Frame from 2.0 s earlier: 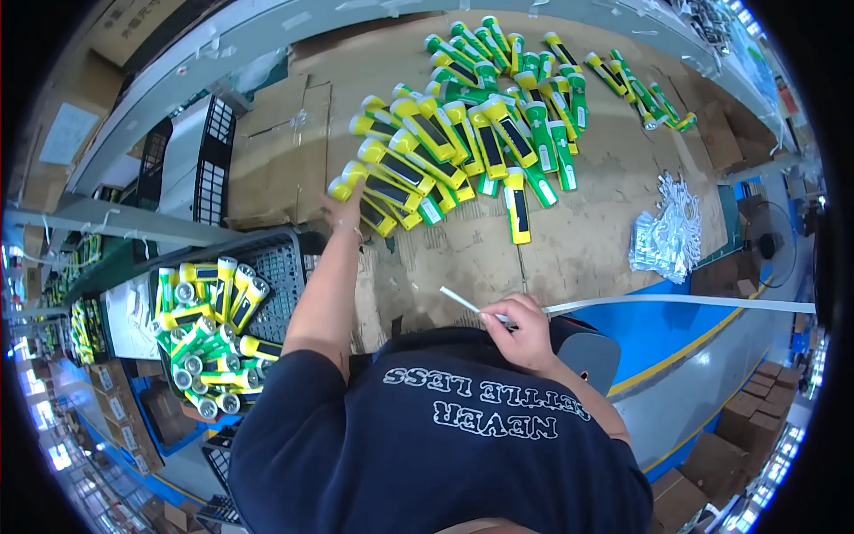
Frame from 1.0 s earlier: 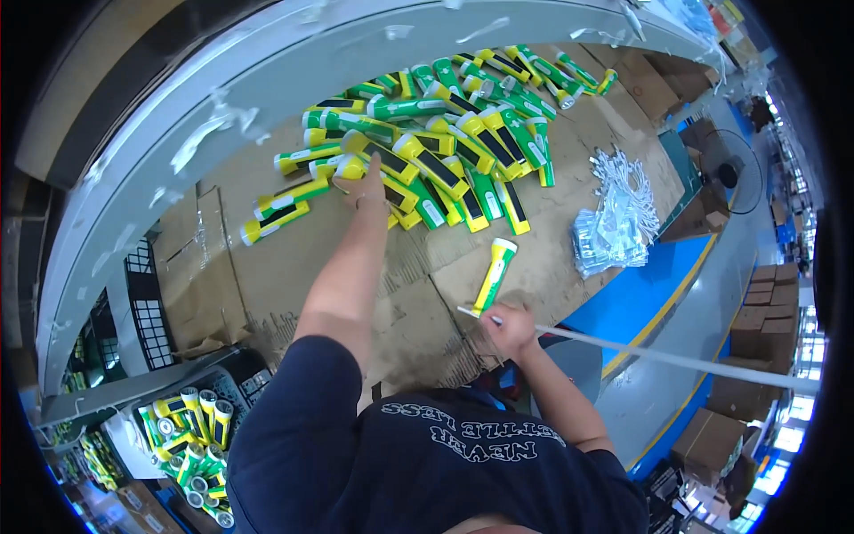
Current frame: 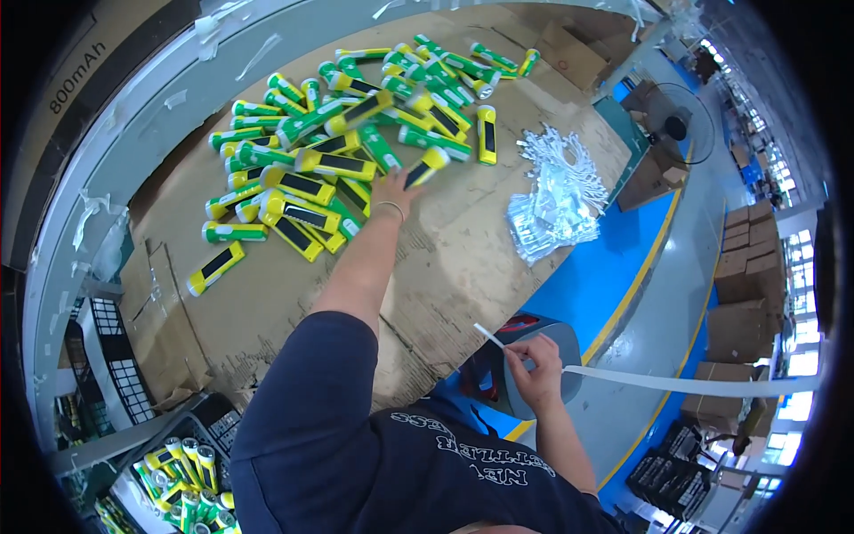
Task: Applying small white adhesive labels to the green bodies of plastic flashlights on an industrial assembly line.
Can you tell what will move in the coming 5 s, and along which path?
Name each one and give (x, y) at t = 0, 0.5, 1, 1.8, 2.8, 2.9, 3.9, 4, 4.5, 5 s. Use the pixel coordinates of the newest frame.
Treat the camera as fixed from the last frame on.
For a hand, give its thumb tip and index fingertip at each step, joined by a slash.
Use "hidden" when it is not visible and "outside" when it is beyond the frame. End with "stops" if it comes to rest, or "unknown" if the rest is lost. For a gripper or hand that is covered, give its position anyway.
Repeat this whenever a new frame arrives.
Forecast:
long white label strip: (587, 371) (495, 360) (373, 412) (317, 447) (327, 482) (327, 475) (342, 444) (369, 433) (413, 423) (332, 458)
green and yellow flashlight: (424, 168) (404, 176) stops
green and yellow flashlight: hidden hidden (183, 502) (191, 517) (232, 462) (235, 462) (261, 414) (274, 380) (283, 266) (283, 266)
left hand: (410, 197)/(420, 187) (317, 328)/(315, 307) (206, 472)/(182, 481) (200, 502)/(200, 512) (247, 467)/(226, 447) (250, 468)/(223, 446) (250, 395)/(262, 390) (261, 361)/(277, 363) (206, 349)/(194, 336) (182, 513)/(176, 511)
right hand: (508, 354)/(510, 353) (416, 396)/(418, 394) (312, 449)/(313, 445) (286, 462)/(283, 461) (268, 481)/(265, 477) (268, 478)/(264, 473) (292, 465)/(289, 464) (310, 455)/(307, 452) (348, 427)/(345, 425) (301, 462)/(296, 460)

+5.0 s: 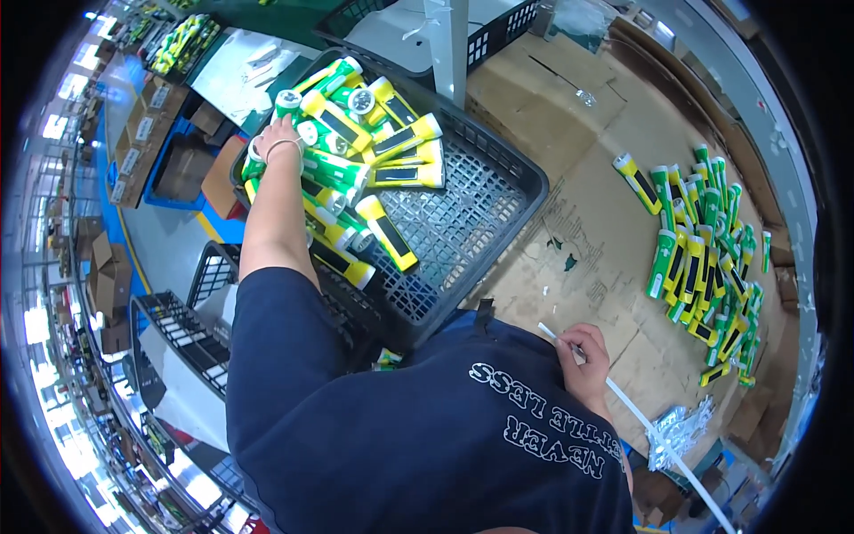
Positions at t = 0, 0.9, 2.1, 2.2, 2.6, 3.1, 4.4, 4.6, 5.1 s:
long white label strip: (618, 392) (656, 390) (664, 414) (668, 406) (657, 440) (651, 446) (670, 418) (668, 406) (661, 406)
green and yellow flashlight: (267, 144) (566, 282) (602, 324) (594, 316) (593, 277) (629, 231) (640, 232) stops
green and yellow flashlight: (387, 232) (387, 232) (387, 232) (387, 232) (387, 232) (387, 232) (601, 325) (593, 320) (578, 316)
left hand: (284, 135)/(278, 124) (563, 248)/(562, 240) (602, 297)/(603, 280) (599, 293)/(598, 281) (600, 254)/(596, 263) (620, 235)/(614, 228) (569, 315)/(591, 305) (580, 330)/(595, 272) (584, 301)/(601, 281)
right hand: (560, 345)/(563, 340) (605, 322)/(608, 316) (625, 351)/(626, 347) (619, 359)/(622, 358) (621, 394)/(629, 397) (619, 403)/(624, 406) (623, 366)/(621, 360) (610, 368)/(610, 360) (615, 344)/(615, 339)

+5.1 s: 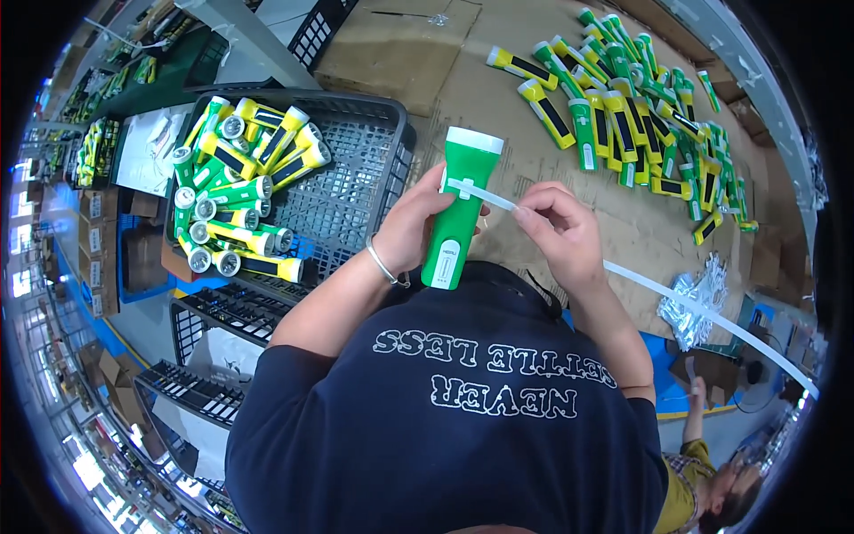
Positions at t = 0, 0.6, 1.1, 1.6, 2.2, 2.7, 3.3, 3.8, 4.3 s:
long white label strip: (618, 270) (613, 266) (630, 303) (603, 271) (608, 280) (618, 283) (640, 286) (630, 287) (593, 333)
green and yellow flashlight: (458, 207) (471, 206) (497, 128) (529, 121) (529, 121) (529, 121) (529, 121) (529, 121) hidden
green and yellow flashlight: (300, 164) (300, 164) (300, 164) (303, 161) (472, 186) (504, 203) (488, 186) (495, 189) (534, 131)
left hand: (452, 188)/(474, 163) (482, 185)/(483, 171) (476, 126)/(473, 117) (314, 173)/(302, 154) (452, 155)/(484, 164) (502, 183)/(515, 175) (500, 176)/(503, 165) (511, 184)/(508, 174) (529, 104)/(534, 120)
right hand: (519, 219)/(520, 215) (519, 221)/(526, 219) (562, 262)/(568, 263) (525, 243)/(531, 240) (510, 200)/(513, 196) (526, 214)/(528, 210) (555, 223)/(555, 204) (549, 243)/(555, 245) (538, 283)/(539, 286)

